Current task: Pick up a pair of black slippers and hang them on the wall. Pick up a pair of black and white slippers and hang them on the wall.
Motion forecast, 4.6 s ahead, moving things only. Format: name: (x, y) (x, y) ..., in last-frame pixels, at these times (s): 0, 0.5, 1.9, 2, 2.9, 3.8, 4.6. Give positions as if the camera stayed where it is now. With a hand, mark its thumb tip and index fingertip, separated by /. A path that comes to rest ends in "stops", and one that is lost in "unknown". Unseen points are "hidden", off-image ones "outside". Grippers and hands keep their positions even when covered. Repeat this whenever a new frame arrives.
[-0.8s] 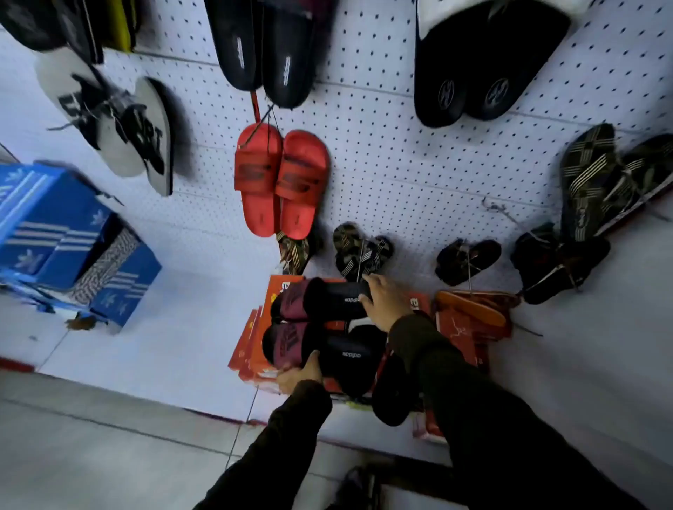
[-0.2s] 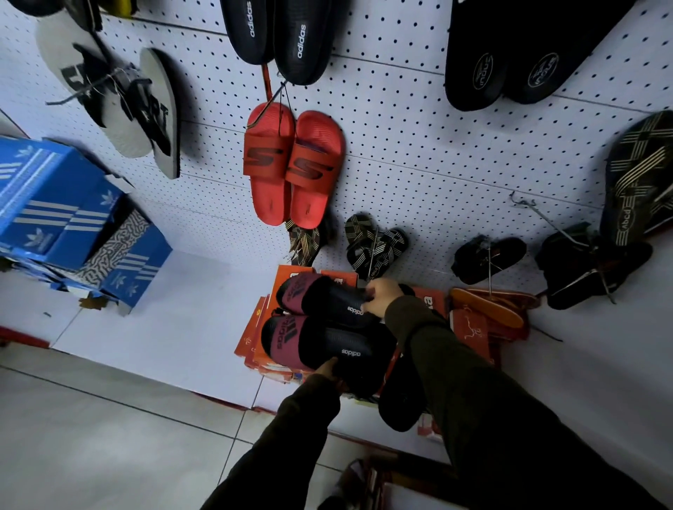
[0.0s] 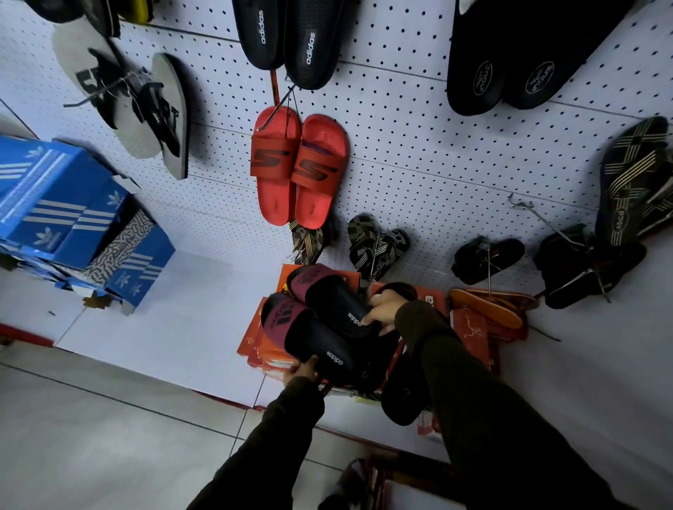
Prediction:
black slippers with maroon straps: (319, 320) (282, 260) outside outside outside stops
black slippers with white Explore straps: (400, 379) (400, 379) (400, 379) (400, 379) (405, 349) (458, 230) outside
left hand: (322, 356)/(313, 359) (268, 297)/(256, 283) (198, 55)/(182, 32) (208, 81)/(192, 63) (381, 351)/(361, 340) (389, 272)/(381, 256) (502, 46)/(489, 33)
right hand: (363, 325)/(368, 312) (337, 305)/(347, 285) (299, 100)/(324, 80) (303, 111)/(325, 98) (407, 392)/(416, 380) (462, 315)/(484, 282) (642, 113)/outside

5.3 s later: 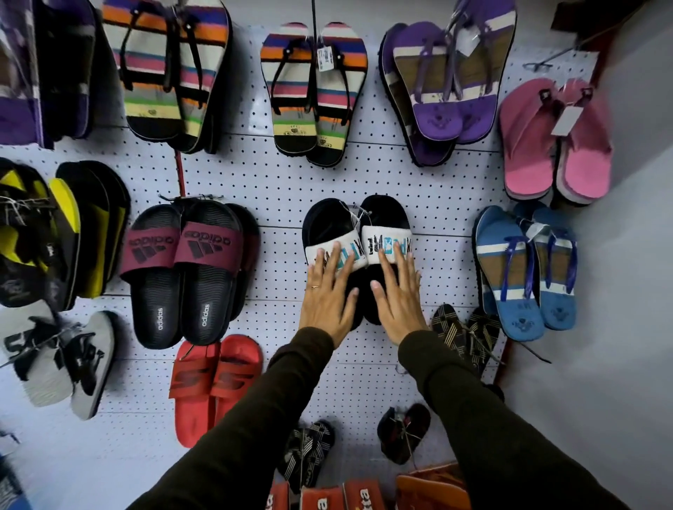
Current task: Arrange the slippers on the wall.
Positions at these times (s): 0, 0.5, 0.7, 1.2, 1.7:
black slippers with maroon straps: (184, 272) (184, 272) (184, 272) (169, 266) (176, 266)
left hand: (353, 288)/(348, 252) (337, 281)/(332, 247) (291, 277)/(283, 241) (159, 283)/(153, 250) (169, 287)/(166, 254)
right hand: (376, 280)/(382, 250) (367, 273)/(377, 248) (323, 272)/(333, 249) (177, 283)/(186, 249) (184, 286)/(195, 252)

